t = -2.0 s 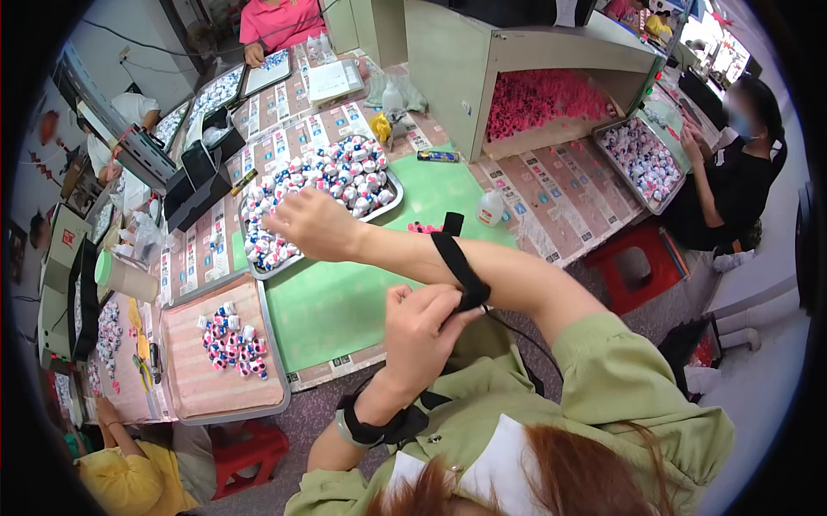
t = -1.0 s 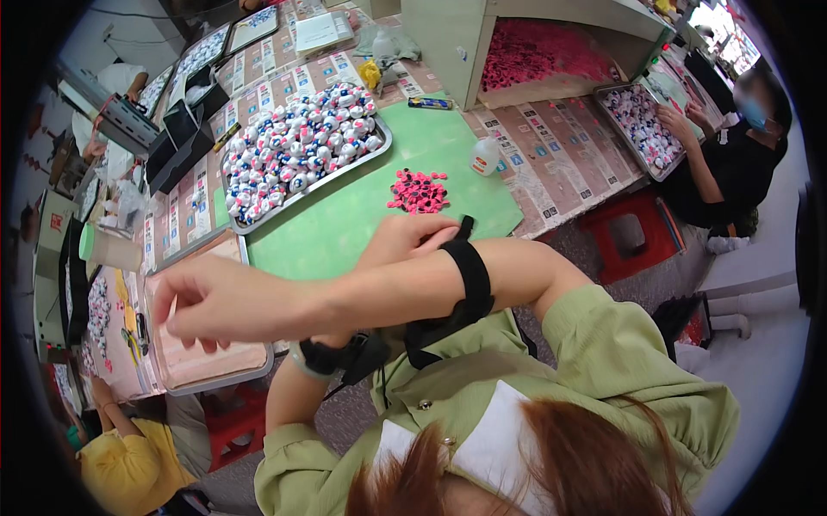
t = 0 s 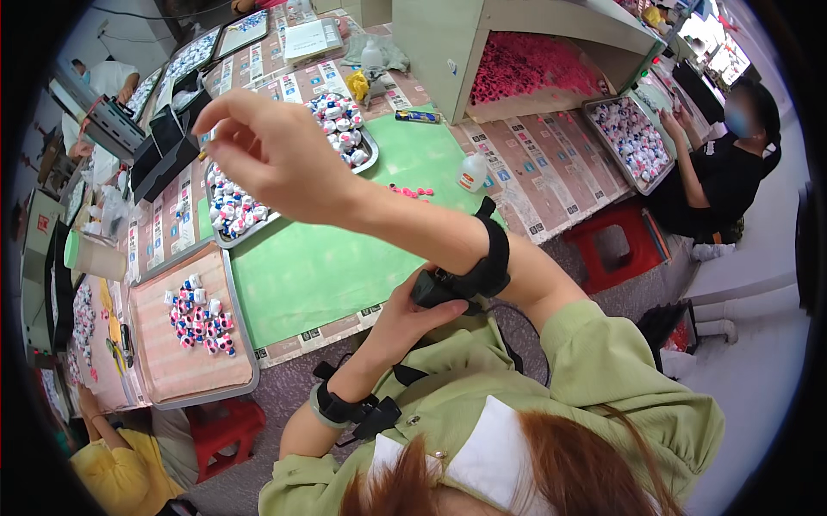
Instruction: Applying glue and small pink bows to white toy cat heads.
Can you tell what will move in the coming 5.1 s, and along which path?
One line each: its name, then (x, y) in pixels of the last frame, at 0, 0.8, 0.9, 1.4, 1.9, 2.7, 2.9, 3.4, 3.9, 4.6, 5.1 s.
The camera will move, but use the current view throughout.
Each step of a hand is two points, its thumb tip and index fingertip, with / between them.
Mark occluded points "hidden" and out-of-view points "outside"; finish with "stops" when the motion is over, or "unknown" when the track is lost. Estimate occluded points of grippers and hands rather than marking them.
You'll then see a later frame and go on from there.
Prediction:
left hand: (464, 304)/(455, 267) (403, 284)/(409, 269) (406, 281)/(411, 270) (472, 279)/(480, 270) (460, 294)/(471, 286) (426, 266)/(432, 266) (461, 291)/(467, 279) (447, 303)/(459, 286) (252, 202)/(248, 195) (264, 139)/(249, 141) (275, 160)/(261, 165)
right hand: (219, 155)/(215, 140) (166, 282)/(150, 276) (202, 164)/(181, 168) (204, 368)/(202, 373) (296, 431)/(292, 422) (304, 436)/(299, 424) (307, 443)/(302, 430) (314, 423)/(311, 415) (421, 195)/(411, 189) (289, 209)/(292, 228) (304, 178)/(276, 215)

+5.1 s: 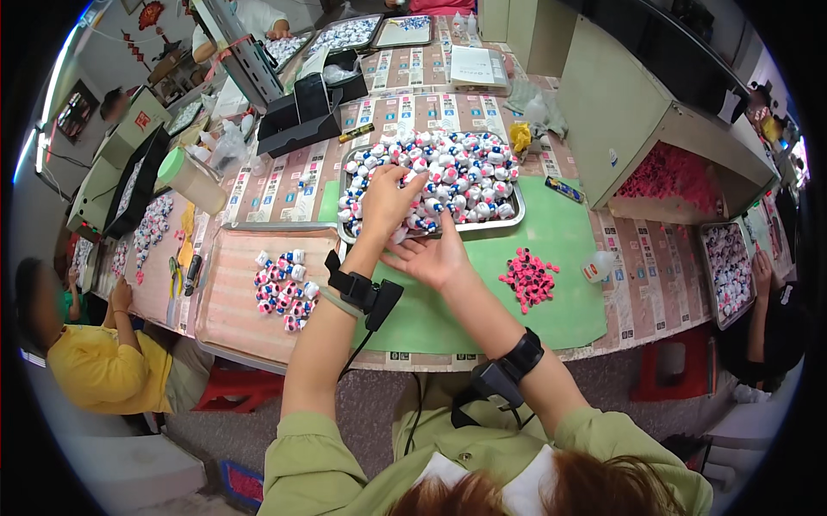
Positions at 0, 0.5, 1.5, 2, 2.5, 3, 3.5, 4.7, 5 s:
translucent glue bottle: (600, 266) (600, 266) (600, 266) (601, 264) (586, 306) (566, 342) (563, 339) stops
handful of white toy cats: (408, 187) (440, 228) (430, 257) stops
white toy cat: hidden hidden hidden (462, 320) (482, 321) (484, 323) (487, 324) (483, 322) (480, 320)
left hand: (424, 178)/(405, 175) (453, 234)/(445, 219) (348, 166)/(346, 156) (464, 329)/(463, 304) (485, 332)/(483, 304) (492, 339)/(485, 307) (494, 338)/(487, 306) (489, 335)/(483, 303) (485, 334)/(480, 304)
right hand: (447, 208)/(403, 229) (456, 221)/(434, 219) (459, 261)/(455, 258) (607, 272)/(630, 254) (587, 305)/(578, 279) (542, 367)/(576, 323) (539, 362)/(572, 319) stops

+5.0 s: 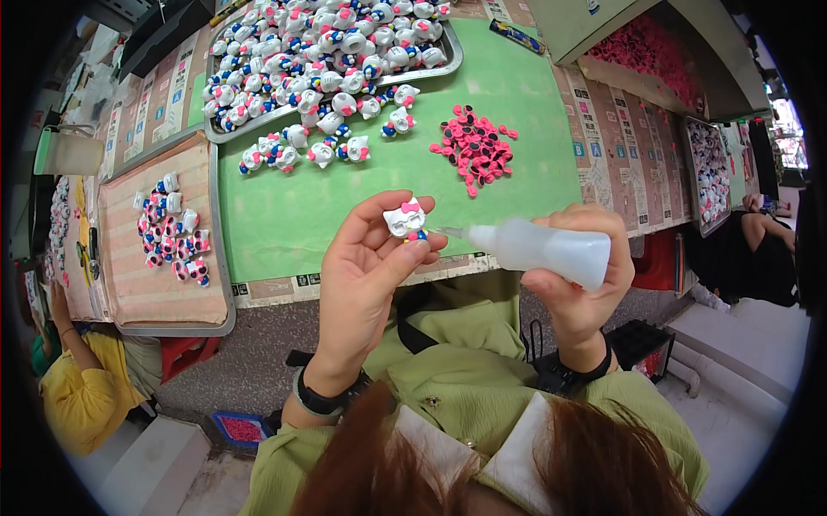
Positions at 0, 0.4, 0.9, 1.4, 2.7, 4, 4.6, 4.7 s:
translucent glue bottle: (548, 250) (583, 138) (569, 139) stops
white toy cat: (406, 221) (376, 196) (386, 196) (386, 189) (384, 203) (413, 214) (430, 223) (429, 224)
left hand: (417, 243)/(404, 193) (387, 213)/(375, 172) (398, 209)/(386, 171) (397, 204)/(388, 169) (394, 219)/(384, 184) (420, 229)/(415, 194) (437, 241)/(435, 203) (436, 242)/(433, 202)
right hand: (508, 282)/(558, 222) (572, 143)/(595, 129) (518, 176)/(524, 151) (511, 170)/(515, 151) (497, 182)/(494, 172) (504, 205)/(496, 192) (462, 236)/(449, 221) (461, 238)/(447, 221)

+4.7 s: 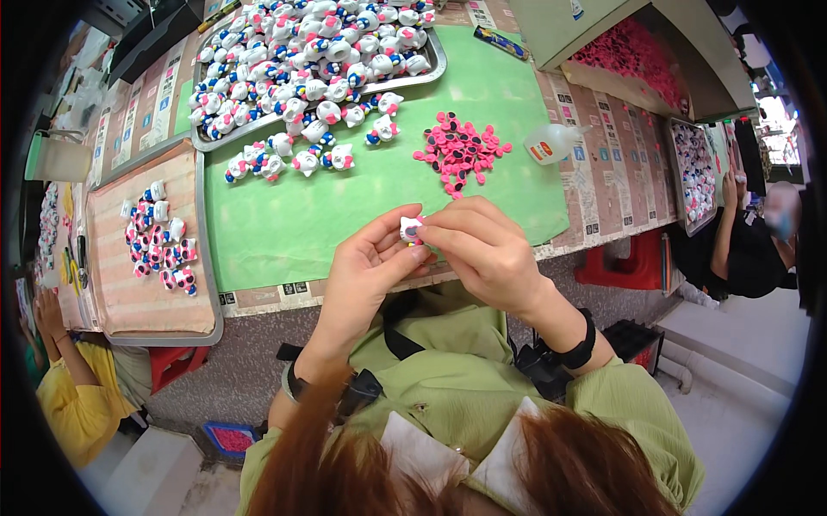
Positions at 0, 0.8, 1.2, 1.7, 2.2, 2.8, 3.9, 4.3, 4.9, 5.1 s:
white toy cat: (412, 231) (424, 260) (423, 262) (411, 233) (412, 236) (410, 248) (399, 230) (187, 224) stops
white toy cat: hidden hidden hidden hidden hidden hidden hidden (237, 170) (252, 163) (275, 173)
small pink and black bow piece: (416, 232) (428, 271) (426, 274) (401, 231) (399, 234) (400, 249) hidden hidden hidden hidden
left hand: (420, 249)/(416, 209) (423, 279)/(419, 242) (422, 282)/(418, 250) (394, 244)/(397, 202) (395, 247)/(399, 205) (402, 265)/(404, 223) (408, 241)/(405, 209) (188, 228)/(174, 215) (246, 183)/(238, 148) (253, 182)/(249, 160)
right hand: (445, 244)/(430, 228) (443, 265)/(438, 244) (443, 269)/(439, 249) (419, 268)/(416, 206) (426, 260)/(422, 208) (429, 270)/(426, 224) (425, 254)/(420, 205) (460, 243)/(456, 203) (582, 155)/(627, 133) (554, 148)/(576, 117)

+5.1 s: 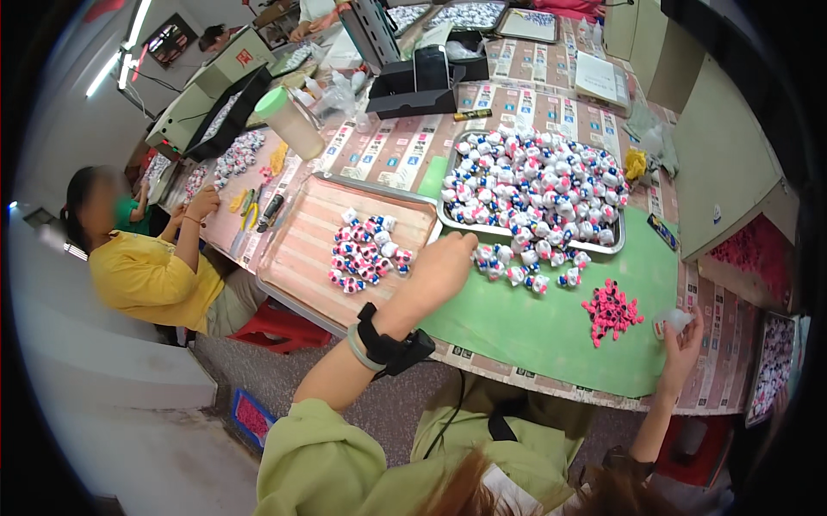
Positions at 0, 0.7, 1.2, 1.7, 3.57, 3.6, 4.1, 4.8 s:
translucent glue bottle: (671, 324) (617, 364) (623, 377) (621, 378) (632, 379) (641, 373) (674, 330) (673, 331)
white toy cat: (491, 267) (550, 338) (550, 343) (554, 348) (548, 347) (549, 347) (537, 339) (561, 351)
left hand: (466, 262)/(470, 245) (558, 352)/(562, 327) (556, 358)/(559, 324) (563, 363)/(565, 331) (554, 361)/(558, 330) (553, 360)/(558, 330) (544, 350)/(547, 323) (567, 364)/(573, 338)
right hand: (671, 326)/(695, 304) (604, 383)/(621, 357) (593, 402)/(634, 374) (590, 404)/(631, 375) (614, 395)/(647, 375) (622, 393)/(654, 373) (675, 336)/(698, 338) (620, 331)/(620, 325)

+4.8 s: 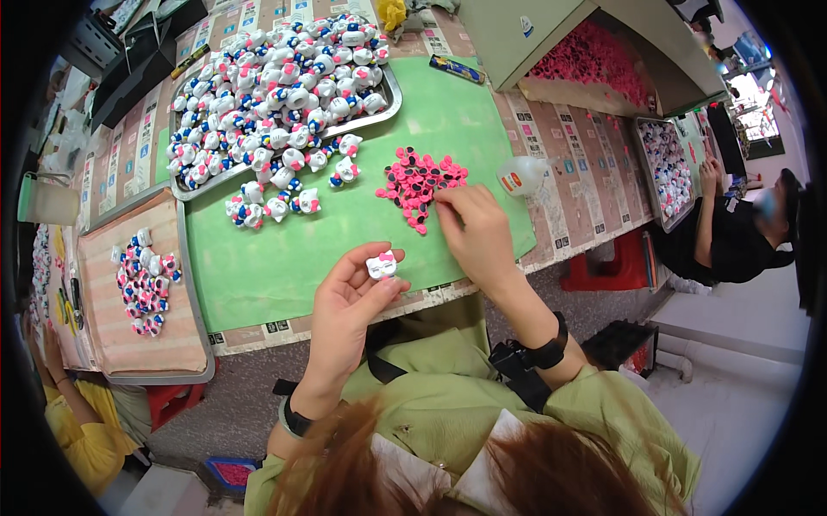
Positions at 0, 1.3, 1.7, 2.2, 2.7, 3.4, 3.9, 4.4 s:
white toy cat: (382, 267) (386, 279) (394, 280) (400, 301) (396, 291) (390, 300) (398, 286) (310, 292)
small pink and black bow piece: hidden (390, 275) (402, 289) (402, 294) (402, 298) (396, 287) (392, 280) hidden
left hand: (394, 282)/(387, 246) (403, 296)/(396, 253) (396, 296)/(394, 261) (404, 317)/(397, 285) (393, 314)/(389, 269) (387, 313)/(385, 283) (377, 286)/(391, 263) (164, 271)/(147, 262)
right hand: (448, 205)/(445, 198) (423, 291)/(402, 274) (417, 287)/(411, 266) (417, 307)/(419, 292) (408, 305)/(406, 271) (407, 308)/(403, 288) (407, 301)/(414, 278) (556, 215)/(590, 190)

